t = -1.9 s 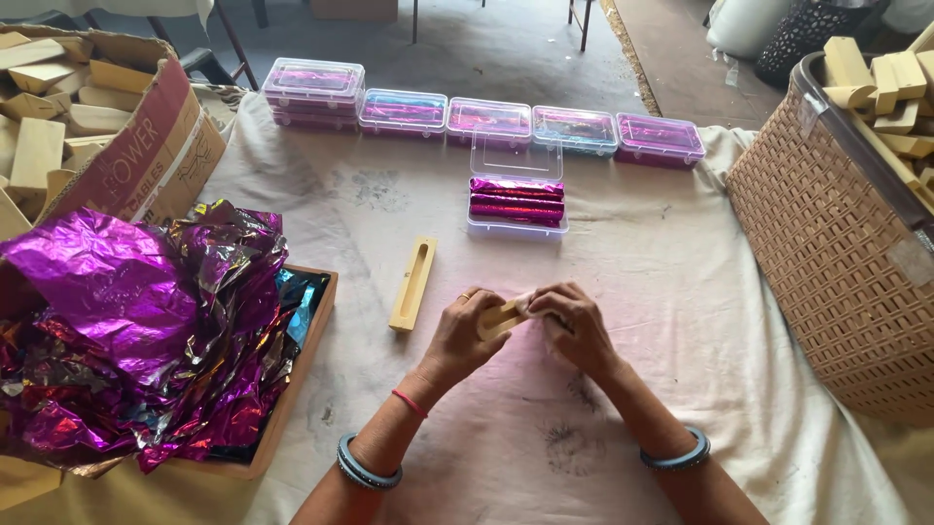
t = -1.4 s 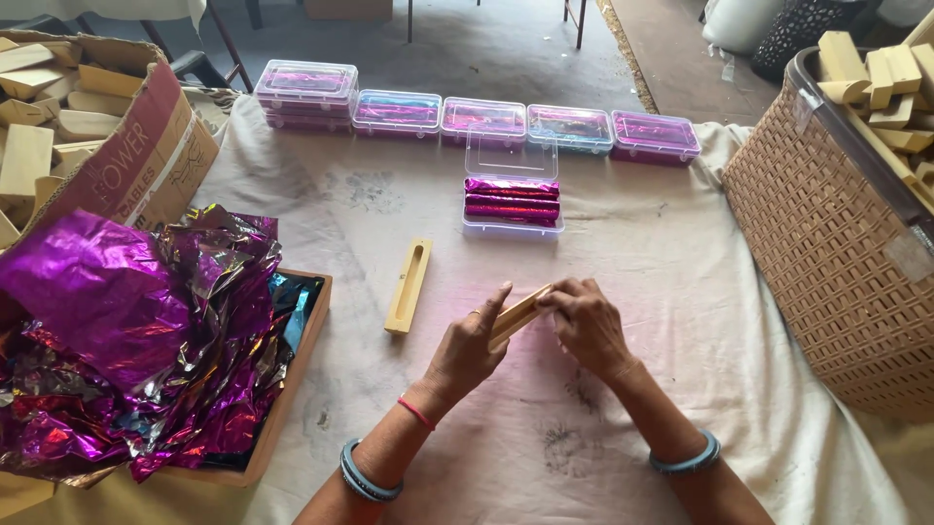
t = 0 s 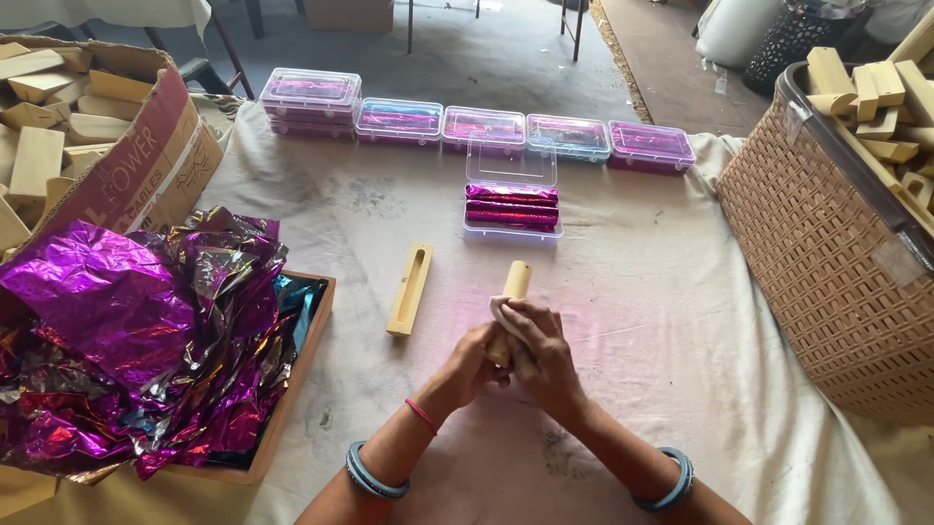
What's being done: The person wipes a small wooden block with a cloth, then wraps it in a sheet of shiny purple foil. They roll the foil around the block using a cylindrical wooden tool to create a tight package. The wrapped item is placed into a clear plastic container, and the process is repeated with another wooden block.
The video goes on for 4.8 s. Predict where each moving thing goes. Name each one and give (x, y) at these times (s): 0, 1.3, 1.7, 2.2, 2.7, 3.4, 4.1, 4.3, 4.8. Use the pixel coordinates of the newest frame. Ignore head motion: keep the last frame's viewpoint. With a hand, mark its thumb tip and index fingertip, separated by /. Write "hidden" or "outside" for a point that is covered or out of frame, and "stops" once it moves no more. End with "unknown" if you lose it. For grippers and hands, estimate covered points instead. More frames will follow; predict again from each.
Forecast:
grooved half-round wooden block: (509, 306) (547, 325) (554, 330) (530, 298) (523, 308) (534, 306) (516, 329) (512, 330) (540, 307)
grooved half-round wooden block: (410, 289) (451, 278) (486, 293) (497, 296) (508, 306) (529, 316) (516, 339) (511, 340) (540, 316)
pale pink cloth: (502, 309) (674, 309) (695, 309) stops
left hand: (497, 318)/(510, 335) (456, 299)/(434, 286) (463, 285)/(488, 282) (483, 296)/(497, 281) (502, 311)/(514, 291) (527, 336)/(522, 295) (492, 353)/(505, 310) (469, 355)/(471, 318) (498, 318)/(501, 294)
right hand: (516, 340)/(501, 306) (595, 310)/(586, 279) (568, 353)/(566, 326) (544, 305)/(549, 276) (522, 315)/(525, 295) (539, 314)/(535, 303) (550, 344)/(536, 313) (553, 343)/(538, 311) (584, 324)/(576, 292)

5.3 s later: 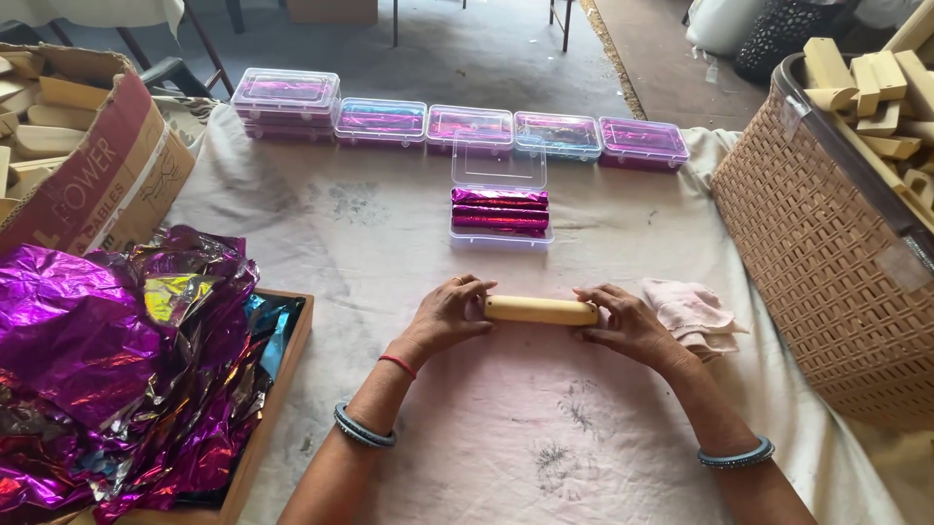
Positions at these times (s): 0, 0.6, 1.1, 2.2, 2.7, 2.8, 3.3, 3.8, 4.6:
purple and silver foil sheet: (70, 324) (70, 324) (72, 324) (248, 290) (421, 320) (432, 357) (474, 368) (473, 368) (465, 359)
left hand: (492, 330)/(494, 285) (380, 416)/(378, 361) (17, 325)/outside (173, 320)/(168, 303) (210, 317)/(197, 295) (293, 326)/(290, 312) (447, 369)/(437, 377) (462, 384)/(459, 376) (475, 392)/(446, 331)
right hand: (576, 338)/(573, 291) (586, 334)/(608, 266) (353, 347)/(341, 311) (296, 250)/(282, 248) (467, 305)/(462, 310) (477, 319)/(468, 320) (500, 325)/(495, 333) (496, 328)/(492, 336) (488, 363)/(476, 340)

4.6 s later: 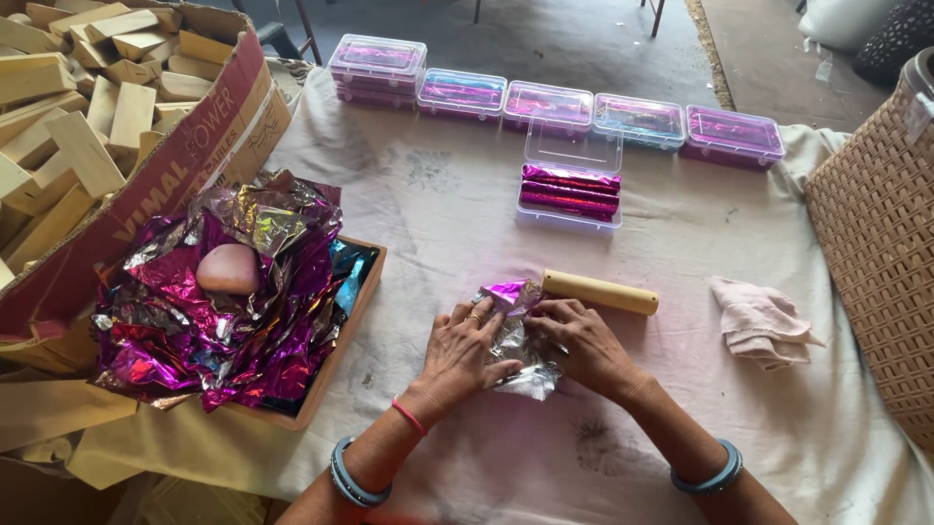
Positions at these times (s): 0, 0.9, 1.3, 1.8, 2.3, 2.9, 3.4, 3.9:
grooved half-round wooden block: (600, 290) (583, 297) (578, 299) (541, 287) (534, 294) (536, 291) (565, 298) (540, 292)
grooved half-round wooden block: (598, 300) (579, 305) (574, 308) (535, 295) (529, 301) (532, 298) (560, 307) (536, 299)
purple and silver foil sheet: (514, 338) (527, 358) (523, 354) (525, 338) (529, 338) (525, 326) (531, 336) (522, 340)
left hand: (520, 371)/(498, 309) (539, 375)/(528, 323) (544, 376)/(530, 317) (569, 360)/(550, 303) (524, 359)/(516, 327) (505, 287)/(497, 257) (512, 292)/(517, 267) (516, 303)/(499, 259)
right hand: (537, 345)/(527, 321) (597, 302)/(594, 287) (592, 314)/(587, 289) (560, 315)/(553, 290) (552, 313)/(548, 290) (548, 316)/(544, 285) (619, 268)/(593, 258) (550, 322)/(550, 283)

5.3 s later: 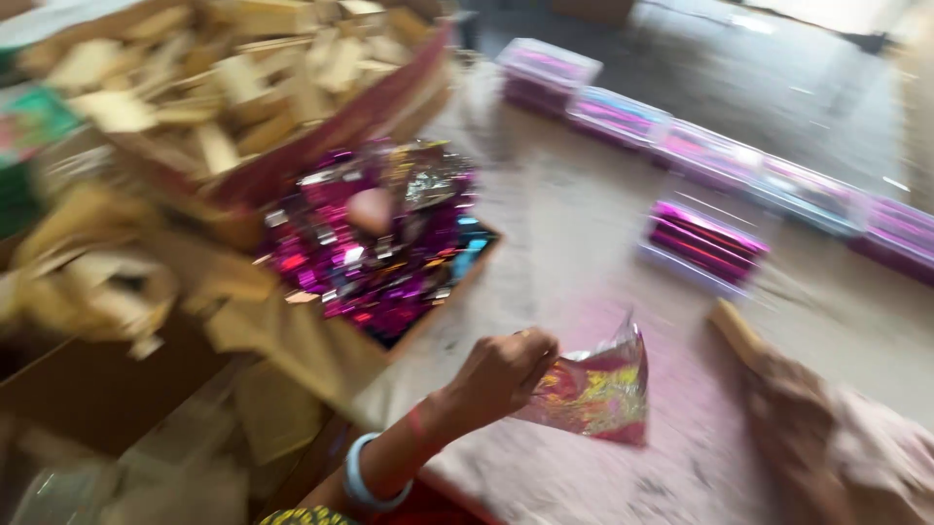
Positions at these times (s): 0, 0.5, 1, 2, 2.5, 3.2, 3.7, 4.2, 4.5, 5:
purple and silver foil sheet: (591, 388) (213, 414) hidden hidden hidden hidden hidden hidden hidden hidden
purple and silver foil sheet: hidden hidden hidden hidden hidden hidden hidden (396, 190) (397, 201) (488, 226)
left hand: (544, 362)/(538, 357) (225, 428)/(223, 422) (362, 385)/(359, 378) (342, 408)/(359, 411) (339, 422)/(344, 410) (356, 454)/(345, 451) (421, 213)/(403, 184) (396, 177)/(399, 186) (391, 140)/(397, 149) (501, 169)/(520, 175)

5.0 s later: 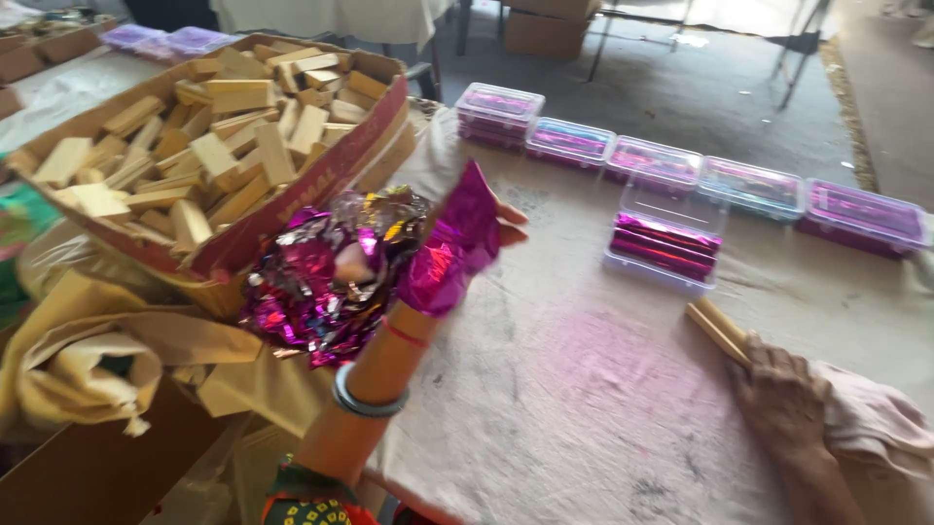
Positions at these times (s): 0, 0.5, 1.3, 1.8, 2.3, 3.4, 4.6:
purple and silver foil sheet: (455, 245) (589, 334) (611, 351) (657, 363) (650, 363) (657, 364) (636, 366)
left hand: (460, 191)/(479, 194) (616, 284)/(614, 284) (615, 289)/(608, 282) (627, 322)/(609, 290) (622, 387)/(593, 399) (661, 362)/(673, 337) (671, 401)/(663, 334)
right hand: (733, 367)/(756, 334) (709, 346)/(746, 317) (637, 368)/(645, 357) (669, 369)/(673, 344) (673, 364)/(677, 328) (652, 379)/(687, 317) (701, 398)/(702, 343)

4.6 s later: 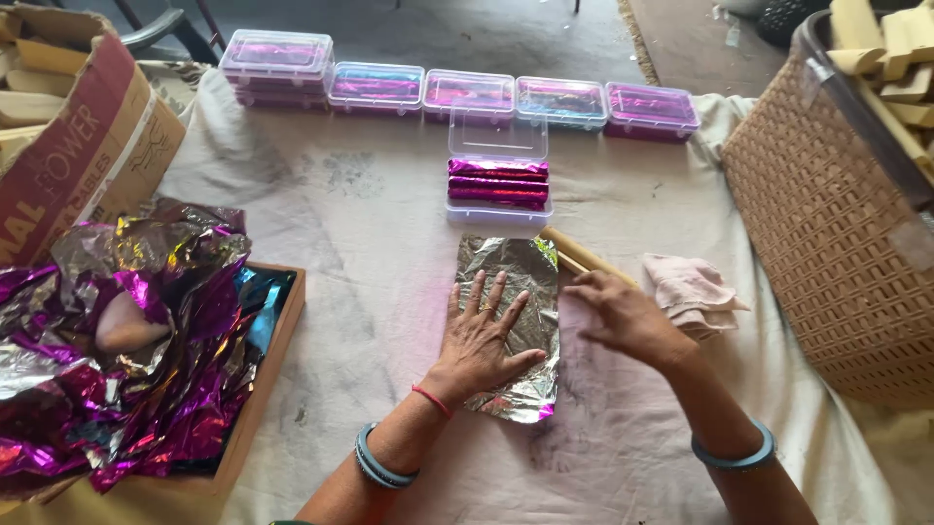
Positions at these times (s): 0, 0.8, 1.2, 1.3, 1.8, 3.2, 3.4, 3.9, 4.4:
grooved half-round wooden block: (587, 258) (582, 255) (583, 255) (590, 256) (620, 252) (609, 244) (608, 253) (554, 254) (505, 258)
grooved half-round wooden block: (574, 267) (578, 274) (576, 272) (588, 280) (590, 280) (618, 248) (617, 259) (550, 261) (503, 267)
right hand: (571, 341)/(562, 286) (579, 272)/(585, 249) (585, 274)/(591, 253) (589, 275)/(599, 253) (622, 269)/(629, 234) (600, 253)/(609, 229) (603, 265)/(617, 236) (562, 277)/(566, 250) (534, 274)/(514, 240)

